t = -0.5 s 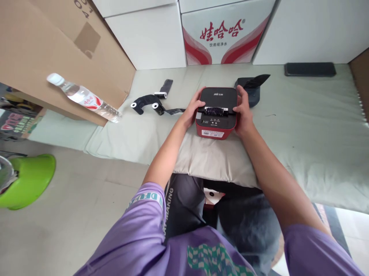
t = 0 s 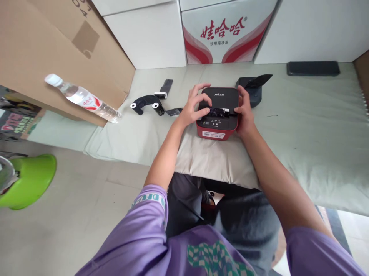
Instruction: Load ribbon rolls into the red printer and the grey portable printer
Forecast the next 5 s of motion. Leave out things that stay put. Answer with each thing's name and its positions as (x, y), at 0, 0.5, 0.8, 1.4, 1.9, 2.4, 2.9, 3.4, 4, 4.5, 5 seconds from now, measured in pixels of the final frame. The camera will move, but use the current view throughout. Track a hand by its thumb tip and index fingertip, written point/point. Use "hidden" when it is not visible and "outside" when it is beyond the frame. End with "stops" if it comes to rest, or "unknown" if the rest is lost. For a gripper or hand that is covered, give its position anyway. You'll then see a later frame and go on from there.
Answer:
red printer with black lid: (217, 113) (218, 114) (218, 114) (217, 114) (217, 114) (217, 114) (218, 115) (218, 114) (213, 79) (210, 78) (210, 78)
left hand: (213, 112)/(209, 106) (215, 112)/(211, 111) (215, 116)/(211, 115) (205, 105)/(206, 85) (206, 106)/(203, 82) (205, 105)/(208, 86) (205, 108)/(206, 87) (202, 111)/(205, 95) (201, 73)/(205, 67) (206, 87)/(204, 78) (207, 101)/(208, 97)
right hand: (232, 108)/(237, 88) (235, 103)/(235, 88) (235, 101)/(236, 88) (231, 104)/(235, 88) (232, 105)/(235, 88) (232, 103)/(233, 87) (230, 103)/(231, 88) (229, 114)/(231, 97) (207, 92)/(221, 66) (235, 89)/(251, 69) unknown

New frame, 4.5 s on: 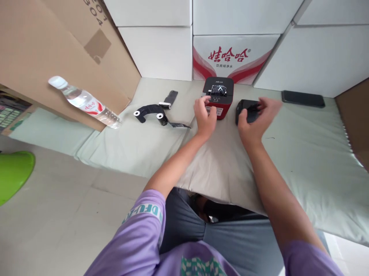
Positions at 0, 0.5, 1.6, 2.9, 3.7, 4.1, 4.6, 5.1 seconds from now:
grey portable printer: (247, 113) hidden (218, 130) (218, 133) stops
left hand: (212, 106)/(210, 96) (211, 117)/(212, 114) (207, 109)/(215, 117) (209, 113)/(216, 111) (208, 119)/(216, 117) (204, 135)/(212, 123) (198, 136)/(210, 127) (201, 136)/(209, 127)

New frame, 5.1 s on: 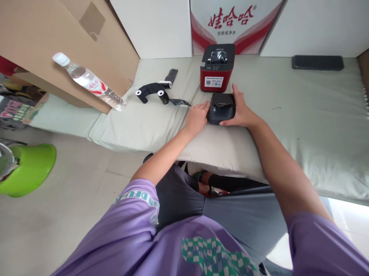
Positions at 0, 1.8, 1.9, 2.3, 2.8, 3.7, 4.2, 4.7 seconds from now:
black ribbon roll with white core: hidden (224, 101) (224, 101) (224, 101) (222, 98) (222, 81) (174, 66) (167, 72)
left hand: (203, 113)/(212, 103) (222, 102)/(228, 103) unknown
right hand: (220, 127)/(231, 82) (232, 91)/(230, 93) (231, 93)/(230, 94) (230, 94)/(229, 96) stops

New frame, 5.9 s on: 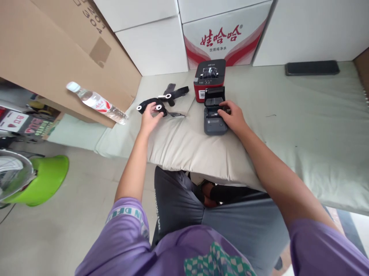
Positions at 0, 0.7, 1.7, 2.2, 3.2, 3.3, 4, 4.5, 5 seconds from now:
grey portable printer: (216, 118) (215, 123) (215, 123) (215, 122) (217, 124) (216, 124) (233, 106) (247, 88) (248, 90)
black ribbon roll with white core: (161, 110) (185, 105) (215, 117) (216, 118) hidden hidden hidden hidden hidden
left hand: (166, 110)/(158, 104) (189, 102)/(189, 97) (219, 116)/(217, 118) (199, 102)/(203, 104) (214, 112)/(214, 106) (204, 104)/(204, 108) (204, 99)/(203, 112) (192, 94)/(207, 110) (198, 90)/(193, 87)

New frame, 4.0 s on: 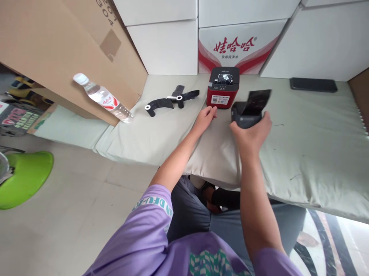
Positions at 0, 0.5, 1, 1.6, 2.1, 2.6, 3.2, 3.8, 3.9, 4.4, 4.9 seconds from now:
red printer with black lid: (223, 87) (223, 87) (223, 87) (229, 97) (227, 116) (225, 116) (225, 118) (225, 114) stops
grey portable printer: (247, 114) (256, 97) (259, 100) stops
left hand: (217, 105)/(214, 117) (206, 99)/(218, 115) (211, 95)/(205, 91) (219, 101)/(214, 88) (213, 115)/(212, 103) (210, 117)/(213, 98) (210, 111)/(209, 100) (209, 113)/(212, 107) (209, 112)/(214, 108) (218, 100)/(216, 102) (222, 103)/(215, 112)
right hand: (232, 124)/(261, 109) (246, 104)/(269, 95) (234, 97)/(245, 83) (225, 117)/(241, 98) (227, 128)/(241, 115) (246, 113)/(243, 102) (232, 109)/(237, 98) (242, 106)/(242, 97) (244, 106)/(241, 97) (248, 106)/(239, 102) (248, 106)/(239, 103)

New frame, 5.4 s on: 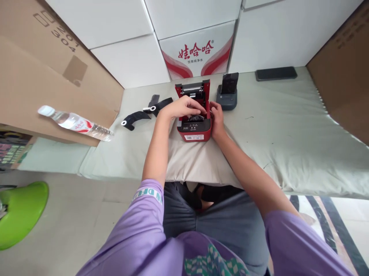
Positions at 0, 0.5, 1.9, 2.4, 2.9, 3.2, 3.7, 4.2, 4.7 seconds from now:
left hand: (202, 114)/(207, 113) (198, 107)/(205, 109) (204, 115)/(205, 121) (213, 113)/(208, 120) (198, 99)/(196, 102) (191, 104)/(194, 110) (189, 109)/(193, 113) (194, 108)/(196, 109) (196, 102)/(195, 114)

